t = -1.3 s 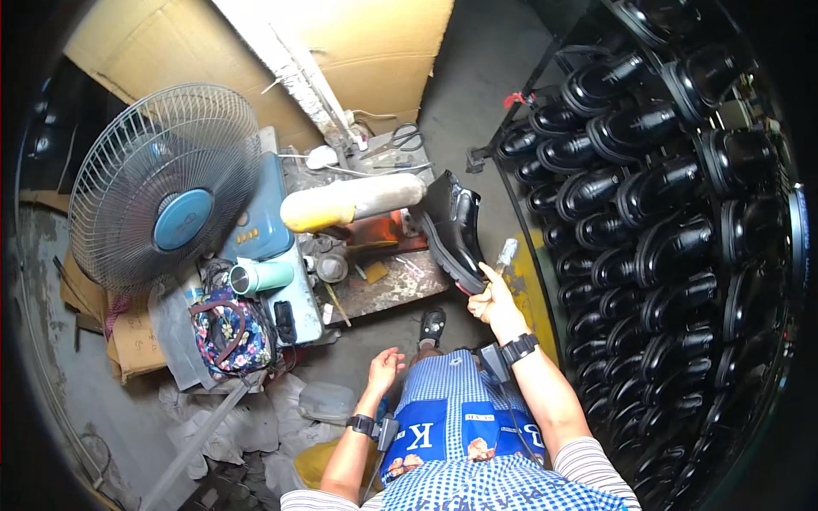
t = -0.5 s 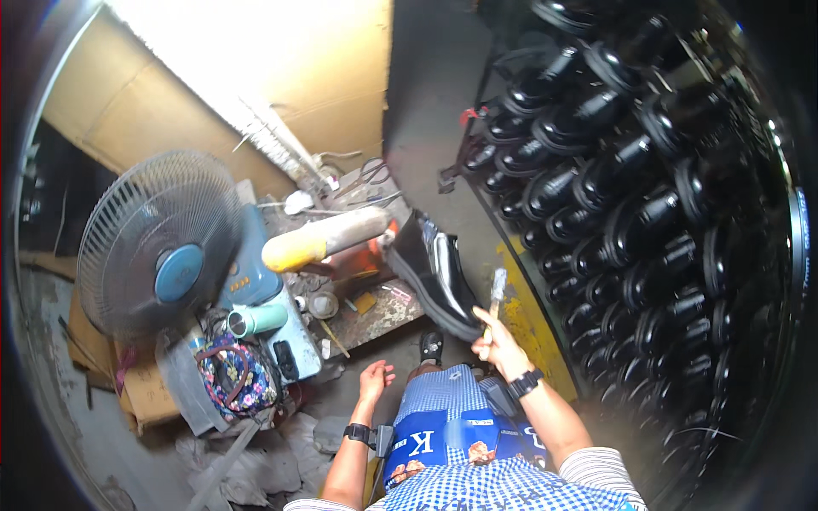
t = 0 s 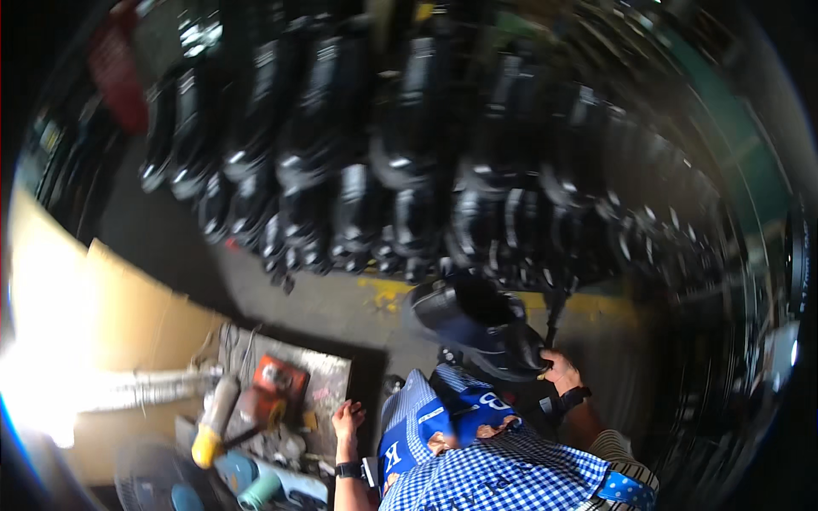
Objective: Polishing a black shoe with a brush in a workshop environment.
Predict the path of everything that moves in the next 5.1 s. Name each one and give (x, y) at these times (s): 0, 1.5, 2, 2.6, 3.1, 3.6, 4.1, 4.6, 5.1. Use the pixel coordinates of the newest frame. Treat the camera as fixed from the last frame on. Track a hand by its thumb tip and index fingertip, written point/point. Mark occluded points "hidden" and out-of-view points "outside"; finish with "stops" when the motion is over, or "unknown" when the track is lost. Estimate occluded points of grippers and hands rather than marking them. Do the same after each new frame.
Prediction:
small brush with wrapped gray head: (555, 319) hidden (612, 376) (528, 341) (505, 341) (501, 351) (491, 341) (487, 337) (496, 369)
black leather shoe: hidden (629, 264) (581, 324) (422, 341) (390, 346) (388, 346) (380, 362) (368, 358) (364, 352)
left hand: (348, 404)/(351, 399) (368, 364)/(372, 369) (398, 353)/(400, 353) (392, 359)/(404, 358) (404, 383)/(351, 360) (369, 362)/(355, 360) (371, 362)/(368, 384) (221, 424)/(243, 435) (380, 361)/(350, 344)
right hand: (537, 359)/(531, 351) (637, 274)/(629, 275) (599, 381)/(589, 381) (503, 373)/(508, 390) (474, 371)/(486, 381) (455, 377)/(462, 360) (453, 375)/(472, 379) (457, 394)/(459, 382) (440, 390)/(453, 370)

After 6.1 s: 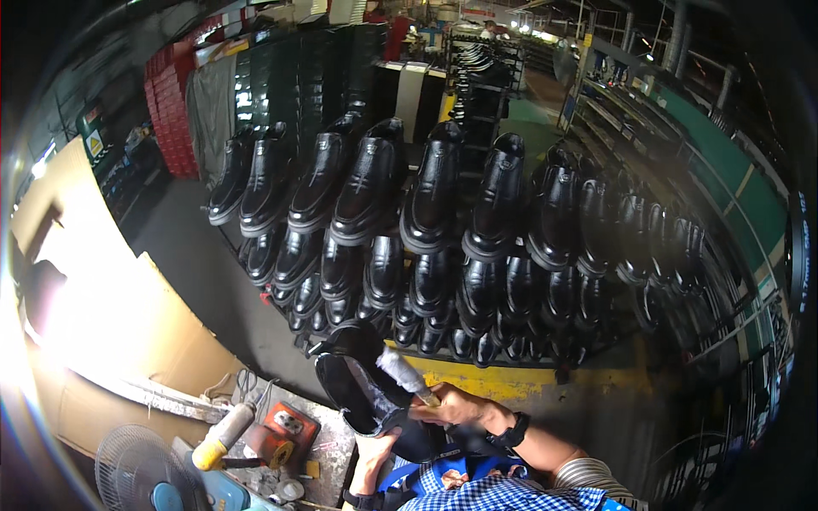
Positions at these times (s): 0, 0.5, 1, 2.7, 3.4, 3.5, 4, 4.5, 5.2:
small brush with wrapped gray head: (410, 381) (503, 329) (465, 361) hidden (637, 383) (632, 397) (582, 418) (531, 388) (492, 405)
black leather shoe: hidden hidden hidden hidden (632, 346) (635, 353) (512, 390) (439, 388) (388, 386)
left hand: (400, 436)/(385, 408) (348, 406)/(375, 397) (348, 402)/(369, 388) (404, 420)/(404, 419) (419, 416)/(419, 415) (419, 419)/(419, 418) (469, 408)/(474, 403) (434, 413)/(439, 424) (393, 408)/(378, 397)
right hand: (411, 415)/(416, 410) (464, 361)/(451, 372) (443, 397)/(438, 395) (633, 325)/(627, 336) (633, 375)/(622, 377) (628, 389)/(617, 388) (563, 432)/(556, 438) (499, 406)/(512, 417) (458, 425)/(472, 405)

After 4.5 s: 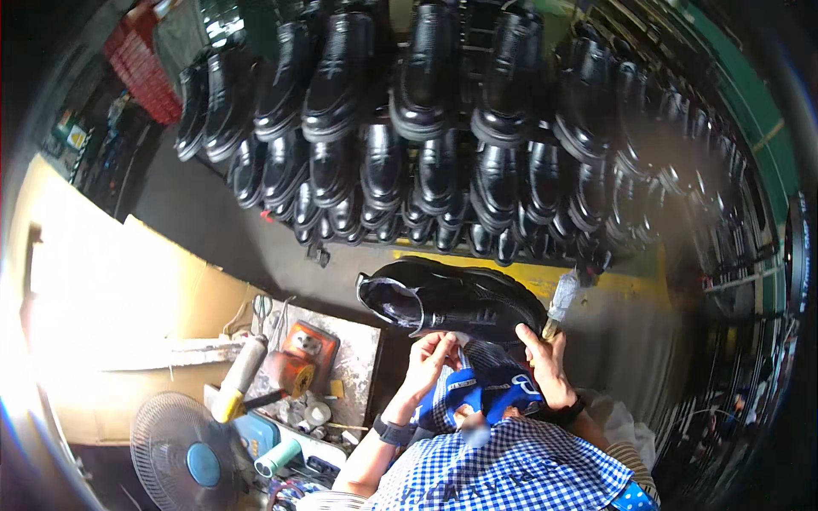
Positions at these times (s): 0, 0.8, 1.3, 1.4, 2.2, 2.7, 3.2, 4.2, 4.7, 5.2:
small brush with wrapped gray head: (559, 307) (514, 325) (430, 303) (417, 320) (520, 280) (471, 315) (648, 358) (680, 273) (526, 307) (502, 324)
black leather shoe: (454, 303) (396, 303) (402, 320) (406, 318) (342, 323) (406, 301) (620, 301) hidden hidden hidden
left hand: (448, 335)/(455, 346) (403, 328)/(387, 314) (419, 349)/(377, 321) (419, 349)/(380, 320) (338, 356)/(326, 336) (414, 329)/(387, 309) (459, 326)/(459, 313) (413, 358)/(411, 361) (402, 392)/(408, 392) (407, 385)/(412, 385)
right hand: (522, 327)/(536, 339) (476, 348)/(491, 323) (431, 336)/(430, 330) (426, 346)/(427, 339) (487, 304)/(479, 298) (463, 354)/(479, 305) (621, 364)/(612, 358) (660, 272)/(663, 270) (523, 324)/(526, 325) (498, 337)/(508, 335)

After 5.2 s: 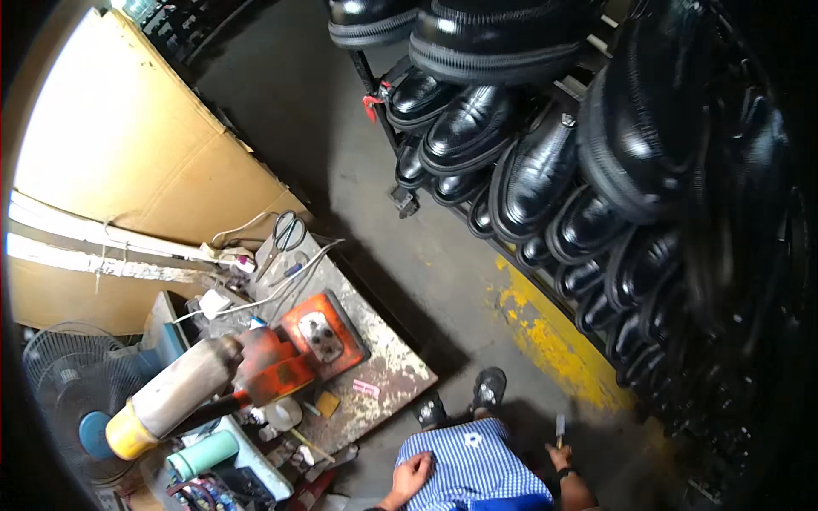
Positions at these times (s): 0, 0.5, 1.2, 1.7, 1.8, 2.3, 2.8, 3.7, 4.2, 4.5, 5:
small brush with wrapped gray head: (560, 431) (560, 408) (560, 378) (573, 395) (578, 397) (572, 396) (562, 386) (444, 237) (423, 179) (435, 163) (402, 141)
black leather shoe: (419, 97) (419, 97) (419, 97) (419, 97) (419, 97) (419, 97) (419, 97) (419, 97) (419, 97) (419, 97) (450, 70)
black leather shoe: (470, 128) (470, 128) (470, 128) (470, 128) (470, 128) (470, 128) (470, 128) (470, 128) (482, 120) (480, 126) (471, 149)
left hand: (424, 458)/(428, 457) (435, 442)/(442, 441) (425, 422)/(431, 420) (412, 435)/(415, 429) (410, 436)/(413, 430) (403, 439)/(404, 431) (406, 438)/(408, 432) (439, 437)/(438, 432) (450, 420)/(451, 416) (450, 412)/(451, 407) (448, 406)/(451, 401)
right hand: (546, 442)/(555, 445) (535, 413)/(544, 412) (547, 394)/(550, 394) (559, 407)/(555, 413) (561, 411)/(557, 415) (557, 408)/(551, 410) (549, 403)/(546, 396) (493, 249)/(482, 236) (465, 165)/(439, 139) (473, 160)/(454, 135) (432, 117)/(412, 91)

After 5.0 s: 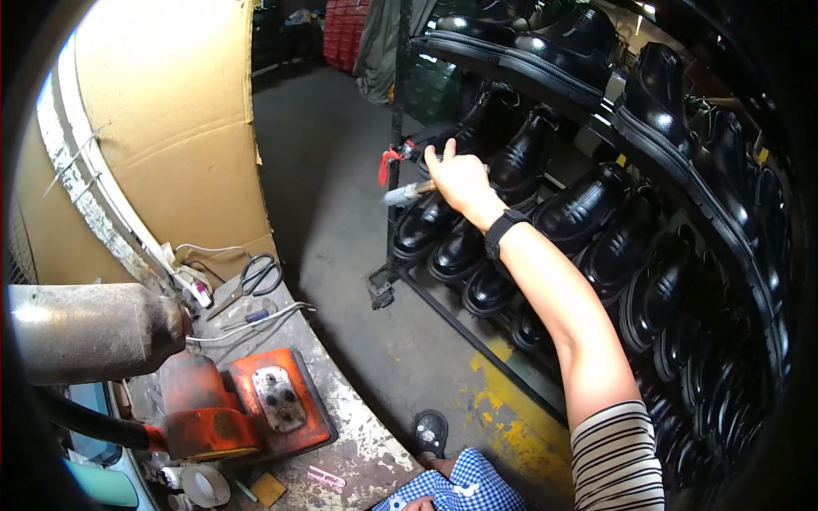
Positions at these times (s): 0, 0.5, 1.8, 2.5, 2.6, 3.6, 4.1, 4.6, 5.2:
small brush with wrapped gray head: (412, 193) (399, 212) (463, 163) (524, 198) (523, 197) (551, 495) outside outside (615, 440)
black leather shoe: (476, 128) (465, 137) (434, 132) stops
black leather shoe: (521, 160) (521, 160) (521, 160) (518, 163) (520, 162) (491, 505) outside outside outside
left hand: (427, 505)/(429, 501) (428, 502)/(430, 498) (425, 506)/(427, 501) (424, 507)/(425, 503) (424, 508)/(425, 504) outside/(429, 499) outside outside outside
right hand: (446, 174)/(434, 144) (445, 202)/(432, 169) (432, 153)/(437, 180) (493, 177)/(474, 203) (497, 173)/(478, 199) outside outside outside (602, 466)/(597, 458)

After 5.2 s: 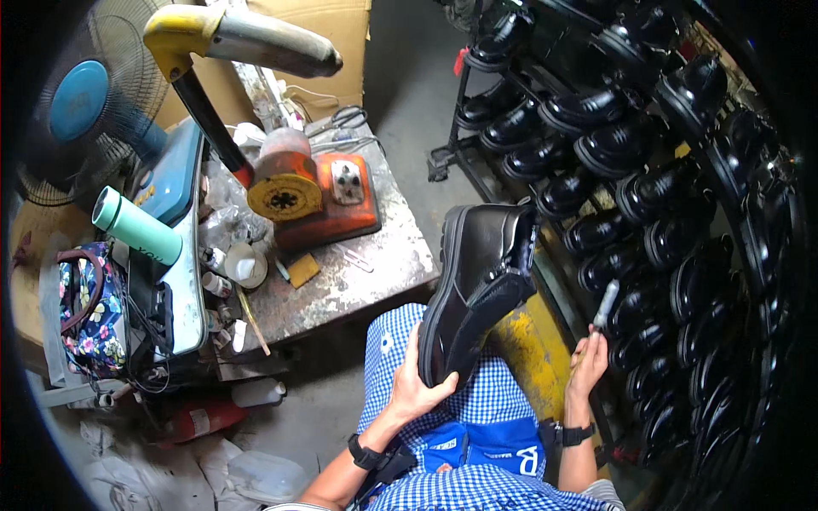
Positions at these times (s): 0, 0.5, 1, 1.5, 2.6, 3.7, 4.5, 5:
small brush with wrapped gray head: (603, 312) (523, 320) (510, 320) (495, 320) (537, 285) (526, 300) (543, 72) (571, 131)
black leather shoe: (476, 291) (477, 264) (482, 258) (467, 305) (476, 312) (472, 250) (527, 58) (540, 65)
left hand: (456, 376)/(417, 323) (466, 356)/(428, 309) (465, 362)/(418, 310) (444, 388)/(423, 327) (441, 389)/(426, 327) (447, 342)/(427, 296) (432, 351)/(439, 340) (434, 346)/(442, 337)
right hand: (588, 335)/(586, 328) (514, 349)/(497, 341) (542, 326)/(525, 335) (529, 330)/(525, 314) (546, 318)/(545, 301) (484, 321)/(486, 310) (520, 65)/(524, 85) (558, 110)/(542, 129)

